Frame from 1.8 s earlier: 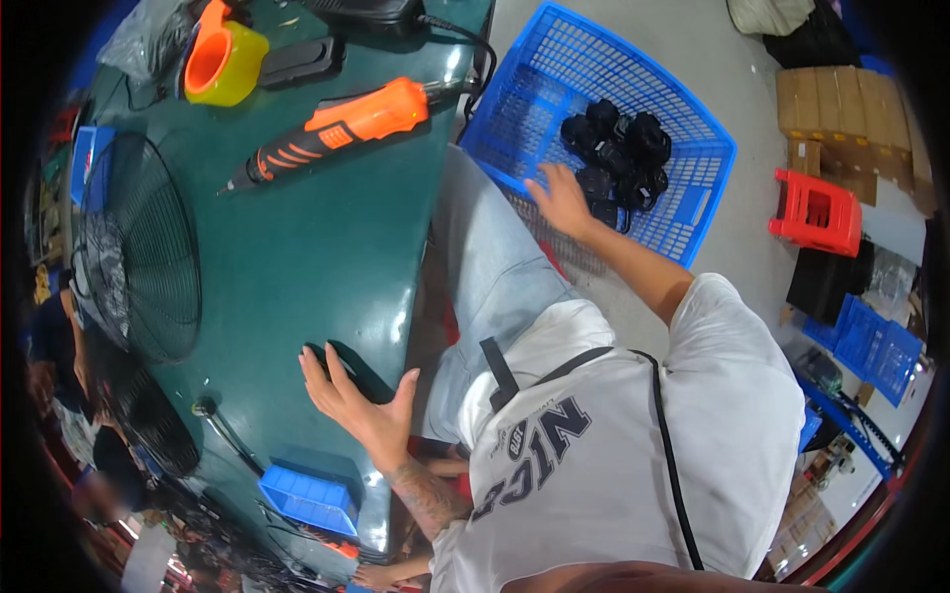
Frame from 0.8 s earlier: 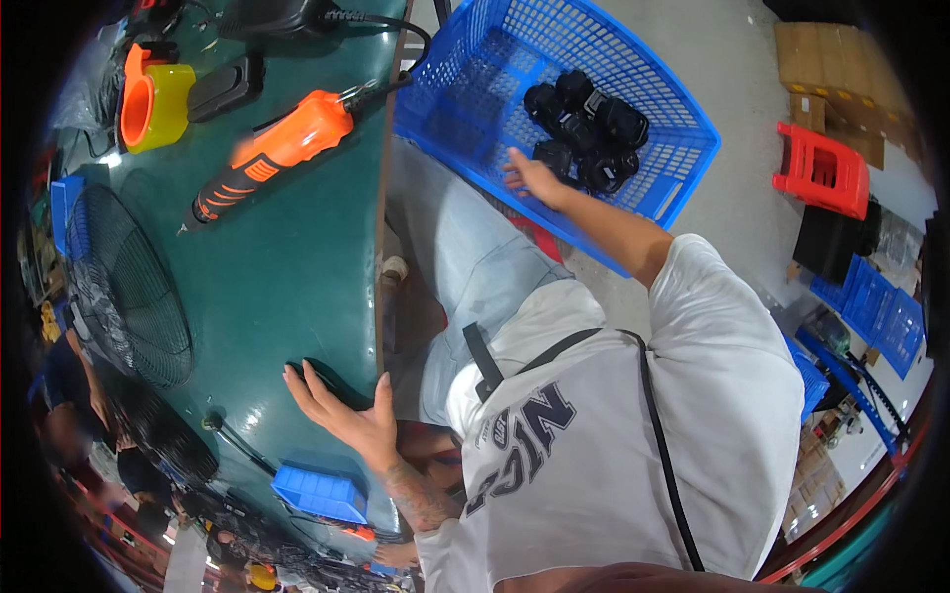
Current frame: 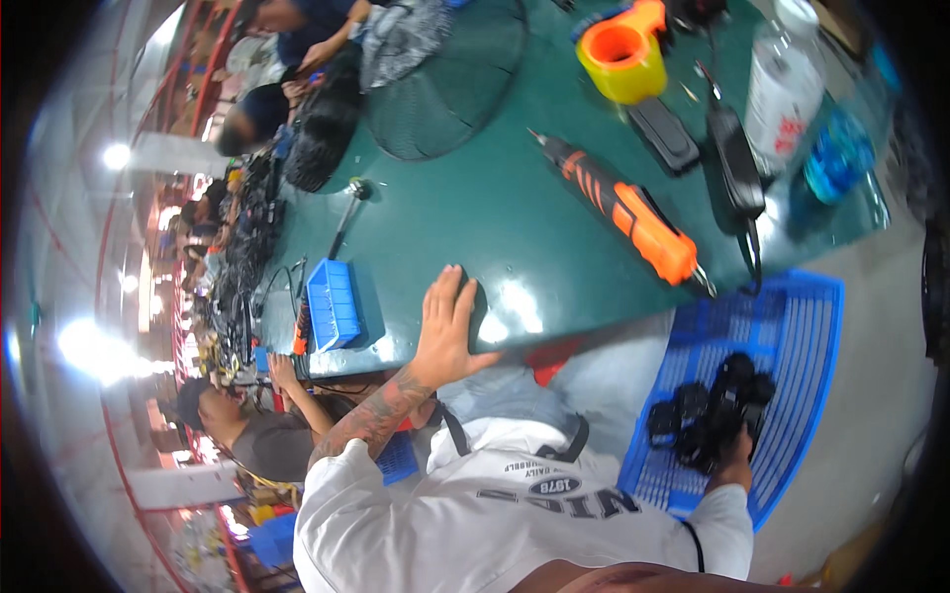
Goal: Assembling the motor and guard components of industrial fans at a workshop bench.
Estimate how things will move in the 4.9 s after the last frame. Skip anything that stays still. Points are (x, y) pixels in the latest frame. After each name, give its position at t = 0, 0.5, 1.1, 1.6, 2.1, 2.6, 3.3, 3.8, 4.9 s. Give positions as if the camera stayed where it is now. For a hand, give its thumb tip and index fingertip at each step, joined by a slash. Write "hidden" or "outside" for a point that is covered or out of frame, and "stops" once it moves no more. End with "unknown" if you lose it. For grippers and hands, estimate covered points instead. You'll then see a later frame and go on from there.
black fan motor with handle: (742, 403) (739, 391) (714, 414) (562, 454) (389, 350) (385, 320) (398, 323) (393, 321) (415, 308)
left hand: (495, 350)/(473, 279) (504, 352)/(477, 279) (521, 336)/(487, 273) (484, 445)/(485, 364) (429, 381)/(395, 317) (439, 366)/(403, 307) (434, 375)/(405, 315) (441, 369)/(405, 313) (453, 358)/(408, 307)
right hand: (743, 420)/(731, 420) (747, 391)/(730, 386) (736, 416)/(726, 409) (589, 498)/(607, 421) (452, 368)/(462, 360) (424, 361)/(437, 291) (416, 364)/(412, 288) (421, 361)/(412, 287) (446, 182)/(477, 147)

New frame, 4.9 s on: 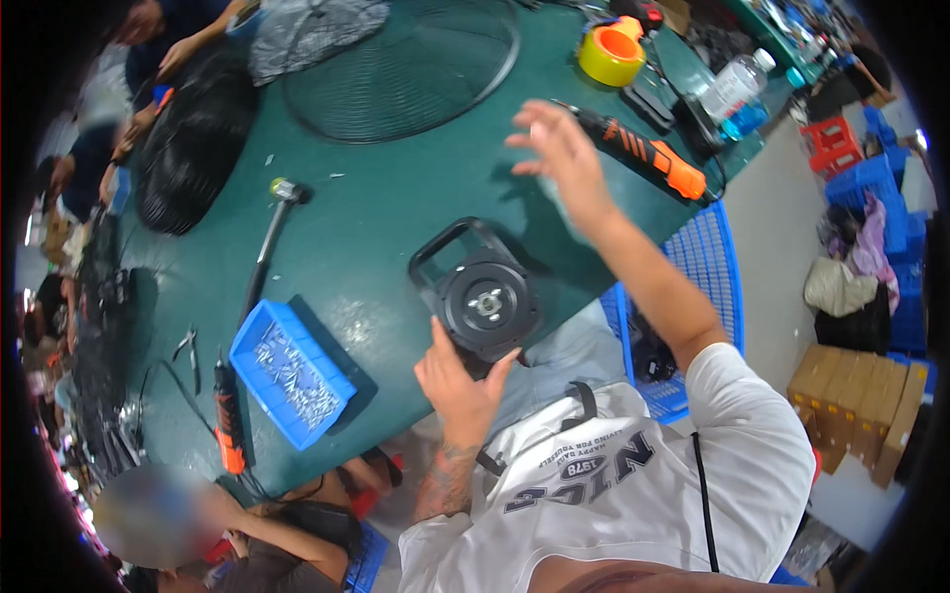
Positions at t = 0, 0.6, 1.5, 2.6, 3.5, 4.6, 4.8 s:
round black wire fan guard: (404, 65) (404, 65) (327, 179) (486, 301) (493, 309) (490, 308) (500, 302)
left hand: (515, 353)/(434, 321) (523, 343)/(439, 312) (283, 457)/(256, 302) (407, 488)/(408, 396) (369, 470)/(410, 390) (359, 480)/(410, 392) (346, 478)/(409, 398)
right hand: (540, 135)/(525, 111) (483, 17)/(484, 39) (476, 296)/(388, 313) (675, 205)/(589, 174) (662, 225)/(593, 186) (696, 175)/(644, 191) (714, 161)/(675, 171)

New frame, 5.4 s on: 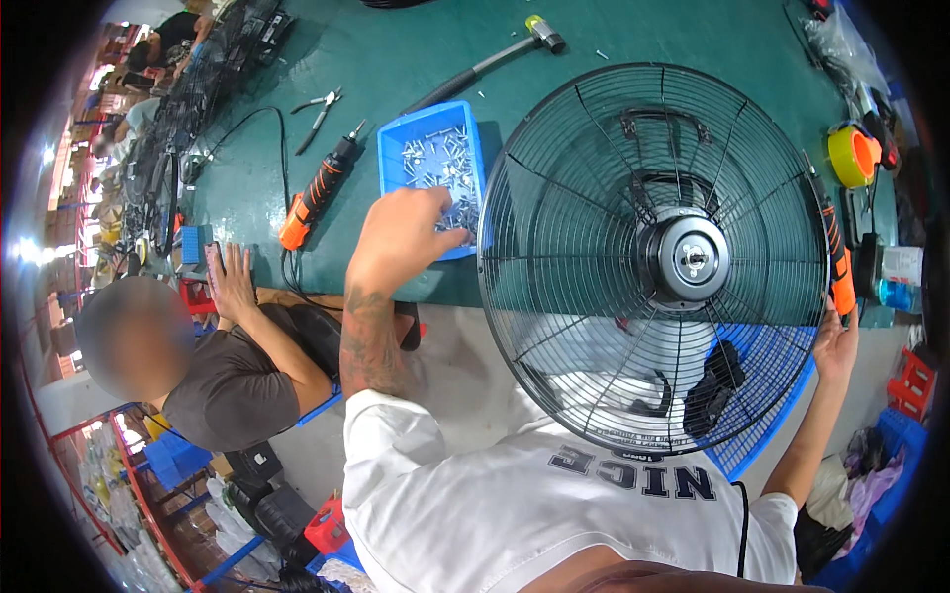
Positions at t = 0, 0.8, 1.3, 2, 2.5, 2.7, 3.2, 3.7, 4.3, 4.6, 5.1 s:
orange and black electric screwdriver: (836, 252) (835, 252) (877, 273) (898, 237) (896, 250) (893, 253) hidden (862, 504) (874, 448) (879, 407) (824, 170)
small silver screw: hidden hidden hidden hidden hidden hidden hidden (711, 359) (698, 349) (771, 366) (823, 249)
left hand: (457, 231)/(441, 212) (476, 226)/(474, 211) (431, 166)/(434, 175) (437, 183)/(440, 179) (423, 167)/(437, 158) (420, 153)/(437, 146) (562, 216)/(571, 221) (701, 369)/(715, 354) (692, 358)/(692, 343) (690, 354)/(699, 320) (504, 215)/(517, 183)
right hand: (856, 301)/(827, 288) (856, 308)/(815, 296) (892, 291)/(874, 280) (890, 207)/(893, 198) (892, 220)/(892, 213) (894, 223)/(890, 210) unknown

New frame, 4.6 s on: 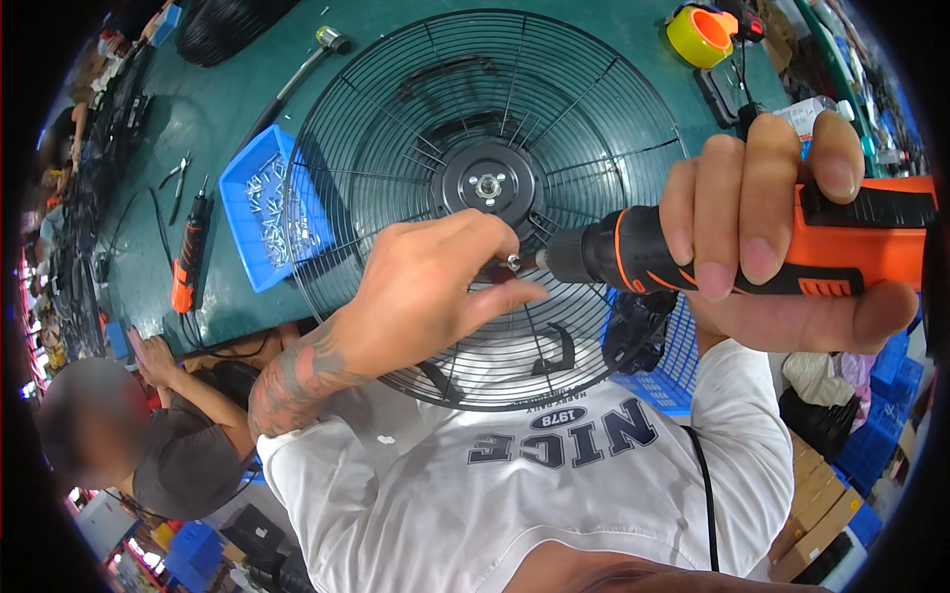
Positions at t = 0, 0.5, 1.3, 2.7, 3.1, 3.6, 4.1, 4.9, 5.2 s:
orange and black electric screwdriver: (742, 246) (641, 27) (622, 19) (549, 51) (555, 26) outside (710, 281) (528, 244) (512, 266)
small silver screw: (514, 261) (596, 101) (489, 112) hidden (445, 120) hidden hidden hidden hidden
left hand: (522, 291)/(508, 250) (296, 220)/(307, 187) (282, 204)/(292, 207) (302, 217)/(309, 225) (291, 209)/(302, 208) (266, 207)/(277, 198) (469, 257)/(442, 243) (466, 254)/(446, 236) (463, 252)/(440, 240)
right hand: (901, 359)/(837, 162) outside (544, 27)/(526, 26) (644, 33)/(518, 32) outside/(520, 22) (592, 3)/(527, 9) unknown

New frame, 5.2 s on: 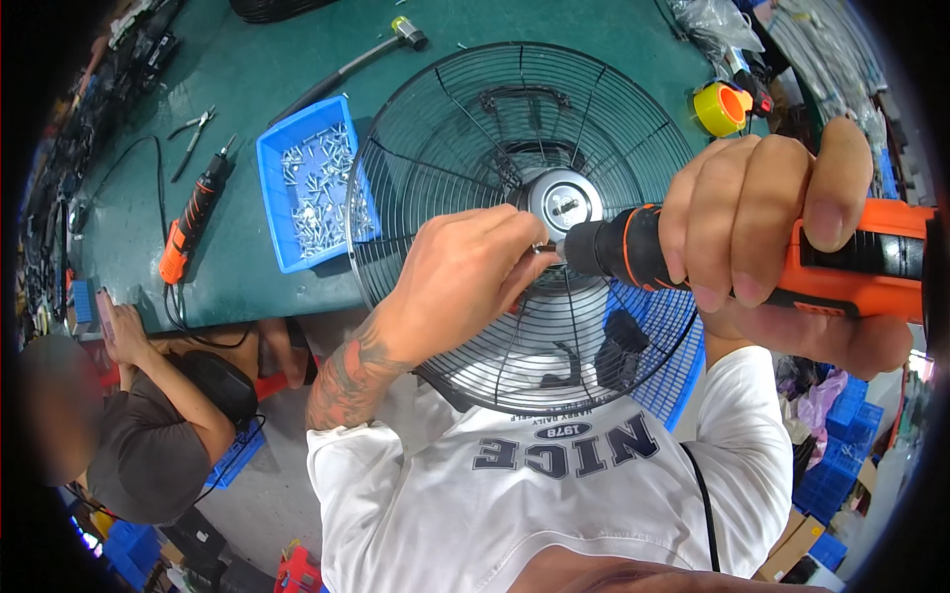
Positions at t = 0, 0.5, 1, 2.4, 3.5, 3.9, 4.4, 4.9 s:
orange and black electric screwdriver: (757, 255) (756, 253) (743, 183) (622, 72) (745, 270) (707, 238) (649, 220) (632, 221)
small silver screw: (537, 248) (539, 246) hidden hidden (520, 182) stops
small silver screw: hidden hidden hidden hidden (523, 266) (538, 249) (531, 247) (527, 245)
left hand: (542, 262)/(529, 247) (554, 264)/(535, 248) (489, 225)/(489, 181) (419, 198)/(409, 223) (523, 289)/(526, 266) (443, 246)/(471, 204) (442, 230)/(460, 197) (456, 248)/(470, 224)
right hand: (879, 380)/(832, 217) (871, 397)/(837, 227) (876, 288)/(755, 76) (572, 99)/(525, 83) (859, 381)/(747, 252) (797, 306)/(630, 168) (685, 315)/(578, 204) (660, 293)/(569, 199)

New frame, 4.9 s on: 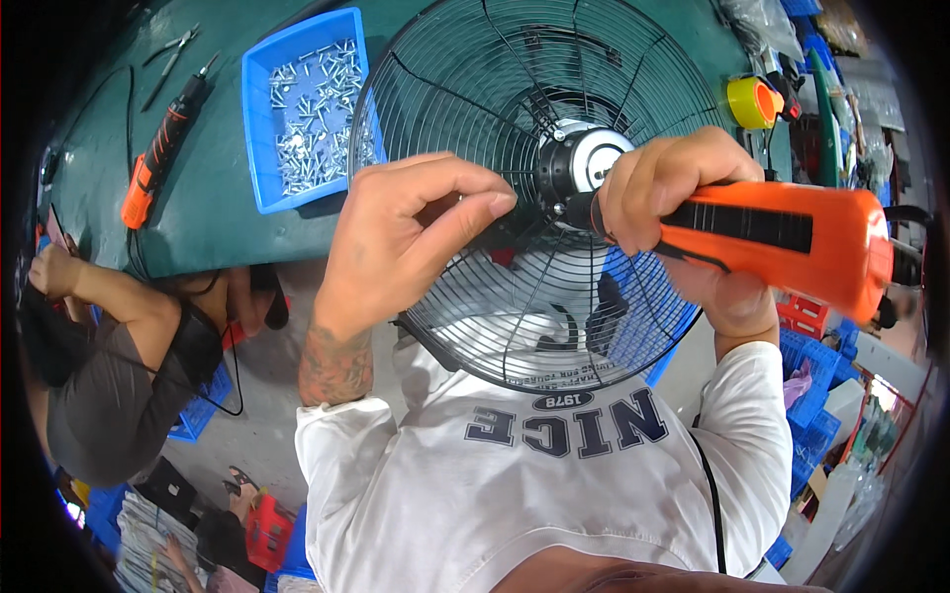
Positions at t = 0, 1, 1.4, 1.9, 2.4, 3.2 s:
orange and black electric screwdriver: (742, 234) (790, 337) (797, 283) (793, 246) (784, 241) (794, 243)
small silver screw: hidden (532, 245) (593, 228) (629, 217) (619, 224) (612, 220)
left hand: (483, 204)/(502, 177) (575, 281)/(569, 258) (471, 153)/(439, 86) (391, 99)/(370, 62) (371, 106)/(359, 72) (356, 127)/(361, 68)
right hand: (768, 327)/(657, 180) (831, 462)/(850, 349) (840, 386)/(802, 252) (837, 333)/(790, 210) (823, 324)/(775, 217) (810, 294)/(745, 179)

